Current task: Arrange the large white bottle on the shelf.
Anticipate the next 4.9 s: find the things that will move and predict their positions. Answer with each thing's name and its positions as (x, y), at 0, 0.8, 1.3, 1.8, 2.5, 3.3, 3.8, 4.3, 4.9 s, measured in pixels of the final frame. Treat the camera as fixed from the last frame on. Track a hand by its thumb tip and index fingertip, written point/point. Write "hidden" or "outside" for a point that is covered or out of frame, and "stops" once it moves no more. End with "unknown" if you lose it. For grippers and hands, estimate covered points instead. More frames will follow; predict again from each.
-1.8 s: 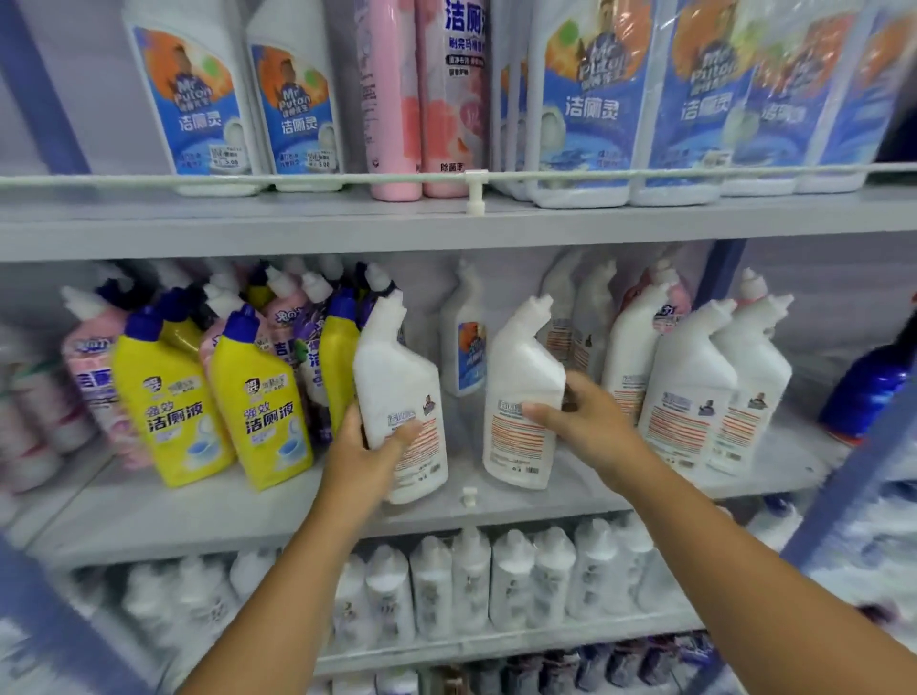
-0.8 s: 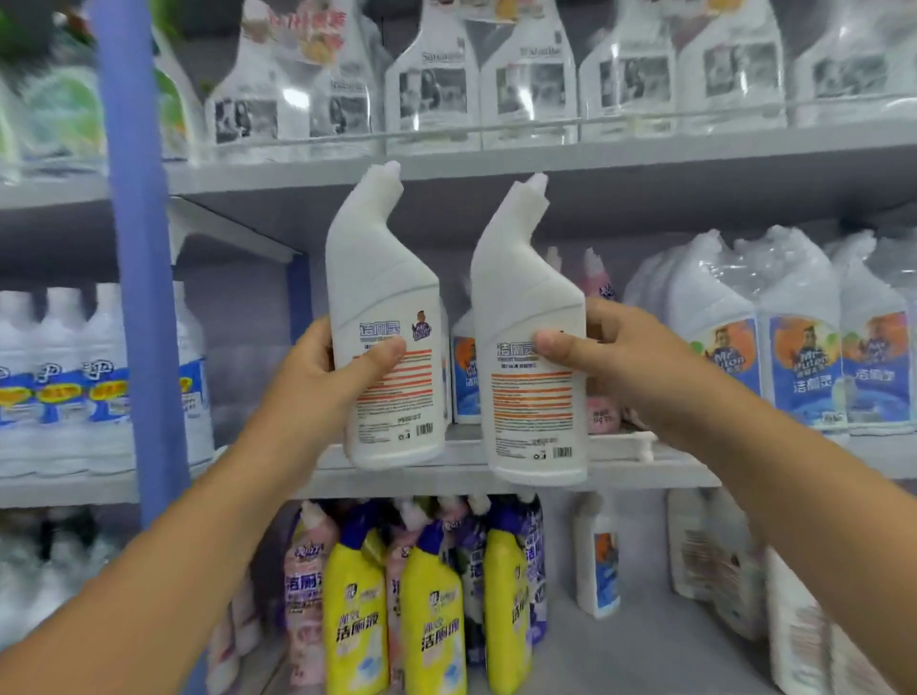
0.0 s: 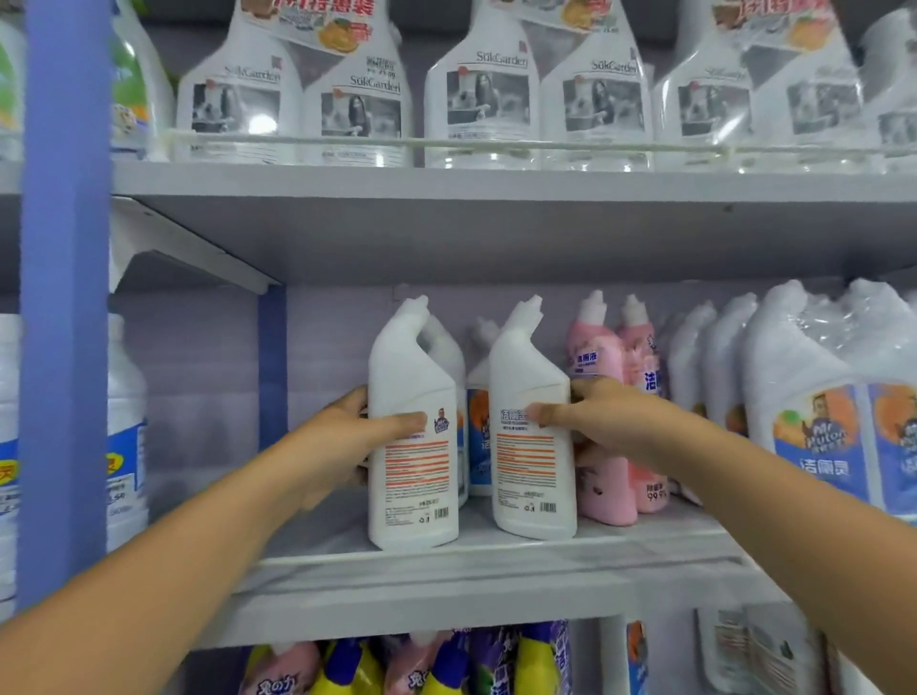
white angled-neck cleaner bottle: (413, 430) (430, 432) (429, 433) (434, 429) (439, 422) (439, 420) stops
white angled-neck cleaner bottle: (532, 426) (511, 426) (520, 429) (509, 419) (505, 417) (506, 412) (494, 417) stops
left hand: (424, 422)/(412, 401) (444, 319)/(439, 340) (433, 368)/(452, 361) (444, 402)/(442, 361) (454, 396)/(440, 361) (454, 412)/(424, 411) (702, 522)/(617, 474) outside/(702, 673) (643, 617)/(606, 597)
right hand: (524, 413)/(535, 409) (491, 325)/(512, 306) (508, 331)/(524, 332) (509, 325)/(517, 320) (491, 327)/(514, 344) (522, 396)/(540, 371) outside/(880, 468) outside (804, 609)/(815, 586)

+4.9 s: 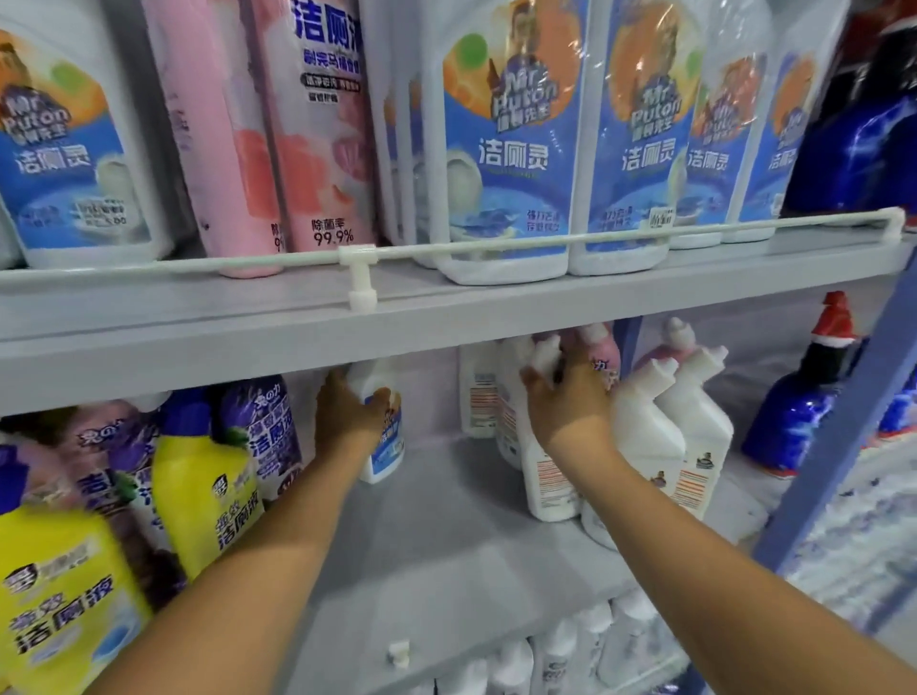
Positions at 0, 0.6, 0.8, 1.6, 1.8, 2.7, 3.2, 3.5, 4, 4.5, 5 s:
white angled-neck cleaner bottle: (380, 423) (366, 467) (342, 504) hidden hidden outside outside outside outside outside outside
white angled-neck cleaner bottle: (546, 444) (489, 473) (481, 499) outside hidden outside outside outside outside outside outside
left hand: (387, 391)/(356, 376) (374, 460)/(353, 430) (353, 500)/(324, 468) unknown
right hand: (527, 366)/(545, 343) (481, 394)/(489, 395) (458, 435)/(475, 419) unknown

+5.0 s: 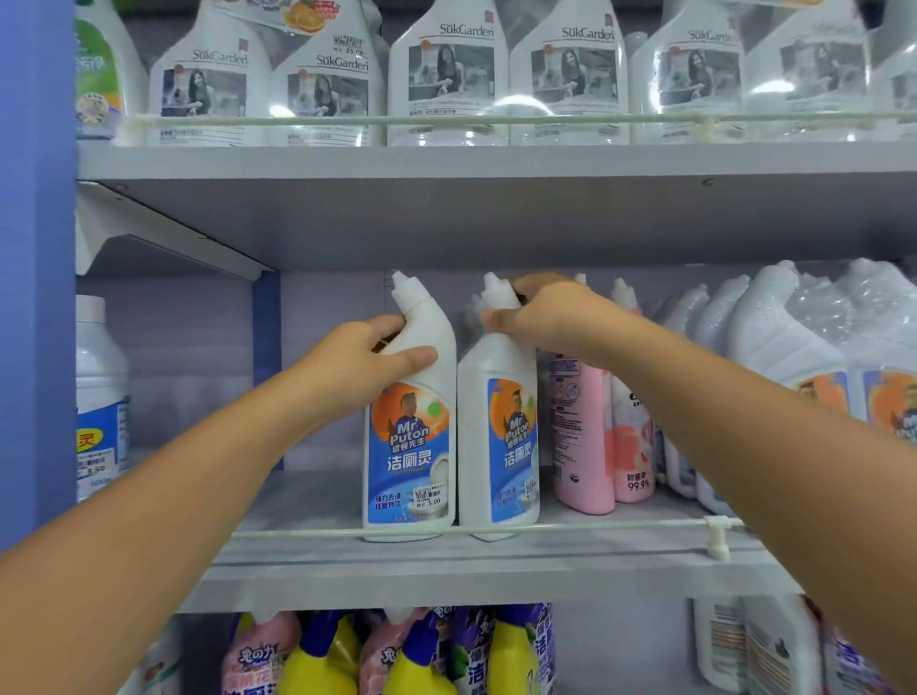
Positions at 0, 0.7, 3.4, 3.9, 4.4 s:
white angled-neck cleaner bottle: (499, 413) (506, 409) hidden hidden (483, 396)
left hand: (432, 347)/(428, 337) (415, 423)/(413, 340) unknown
right hand: (482, 314)/(494, 310) (476, 360)/(503, 325) unknown

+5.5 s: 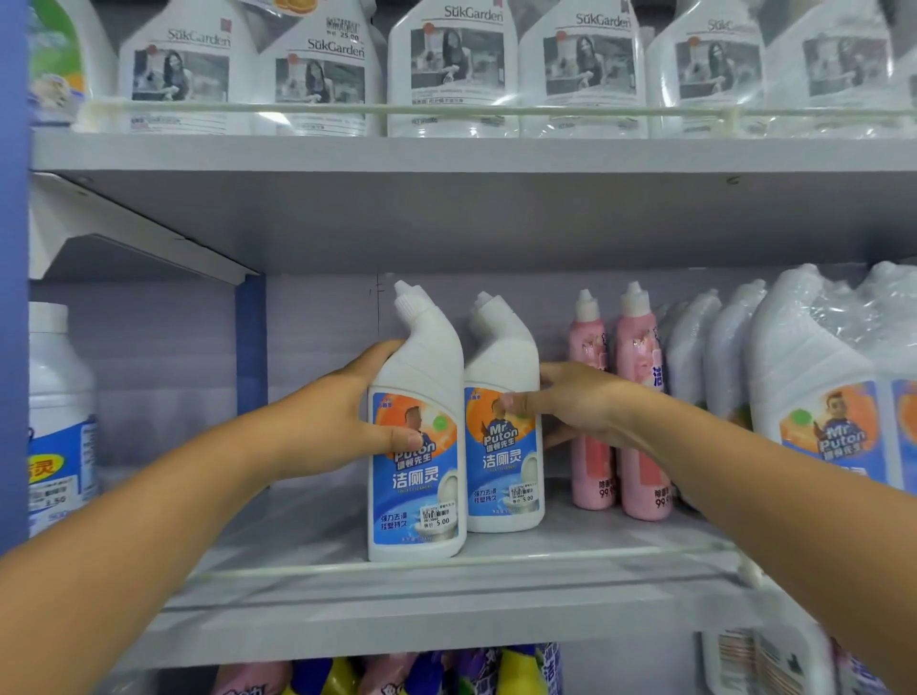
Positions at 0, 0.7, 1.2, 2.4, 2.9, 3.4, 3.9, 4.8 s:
white angled-neck cleaner bottle: (503, 423) (499, 396) stops
pink cleaner bottle: (642, 404) (642, 404) (640, 406) (576, 422) (562, 420) (623, 312) outside outside
pink cleaner bottle: (590, 401) (590, 401) (590, 401) (593, 368) (648, 358) outside outside outside
left hand: (423, 436)/(421, 348) (409, 400)/(382, 349) (563, 451)/(556, 421) (628, 432)/(559, 385) (597, 430)/(555, 409) (735, 437)/(641, 343) outside outside/(605, 693)
right hand: (497, 402)/(498, 397) (630, 288)/(648, 277) (623, 330)/(641, 308) (558, 403)/(596, 386) (605, 369)/(622, 361) outside outside outside

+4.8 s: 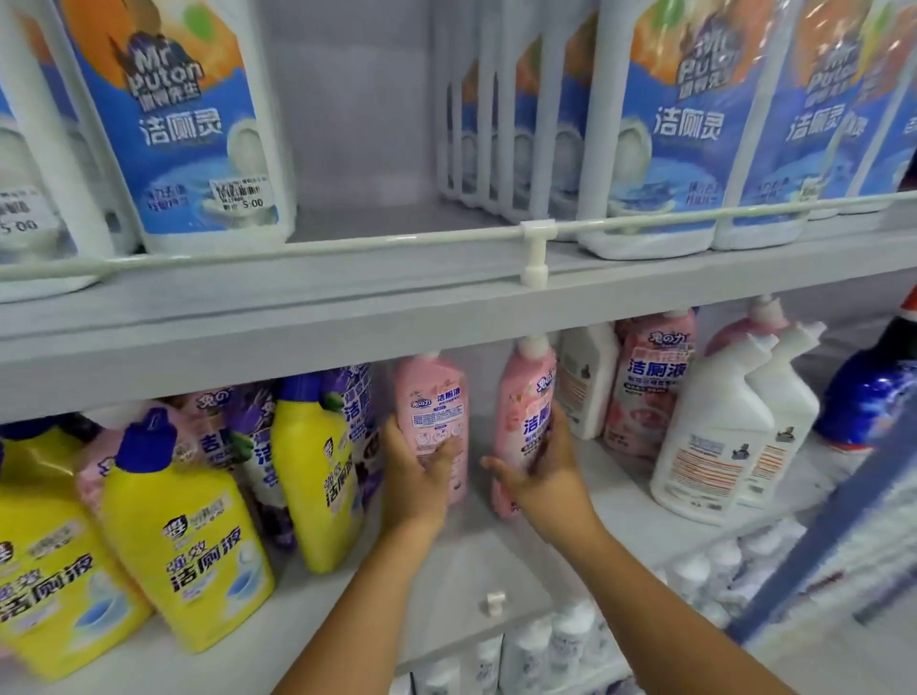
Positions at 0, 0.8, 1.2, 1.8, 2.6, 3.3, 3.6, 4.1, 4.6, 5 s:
white angled-neck cleaner bottle: (712, 433) (712, 433) (712, 433) (685, 455) (524, 600) outside outside (191, 8) (217, 22) (230, 32)
white angled-neck cleaner bottle: (781, 416) (781, 416) (781, 416) (759, 433) (653, 496) outside outside (447, 25) (443, 47) (448, 37)
pink cleaner bottle: (433, 423) (439, 390) stops
pink cleaner bottle: (523, 423) (512, 385) stops
left hand: (459, 443)/(415, 418) (481, 420)/(449, 419) (705, 442)/(669, 402) (714, 470)/(679, 437) outside/(477, 517) unknown
right hand: (484, 465)/(526, 404) (551, 457)/(575, 420) (843, 435)/(849, 425) (757, 459)/(763, 427) (639, 571)/(654, 486) outside outside outside outside outside

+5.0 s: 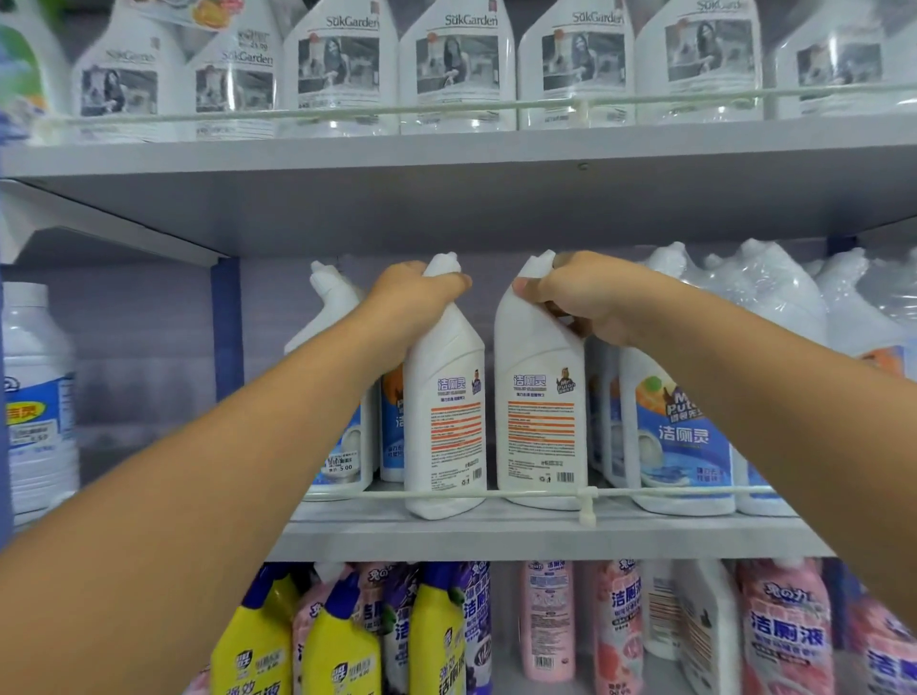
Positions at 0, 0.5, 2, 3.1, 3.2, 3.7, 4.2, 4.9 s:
white angled-neck cleaner bottle: (444, 394) (454, 393) (415, 386) (427, 413) (429, 416) (404, 391) (407, 387) (414, 387)
white angled-neck cleaner bottle: (540, 387) (548, 387) (538, 389) (419, 358) (374, 338) (309, 392) stops
left hand: (469, 275)/(452, 285) (447, 250)/(461, 278) (430, 328)/(418, 272) (424, 322)/(407, 306) (381, 308)/(378, 290) (314, 348)/(325, 330) (314, 344)/(323, 326) (315, 400)/(302, 345)
right hand: (508, 281)/(525, 299) (512, 278)/(547, 266) (506, 275)/(531, 262) (407, 222)/(423, 260) (416, 231)/(430, 265) (399, 337)/(426, 298) (400, 361)/(430, 326) (417, 413)/(426, 399)

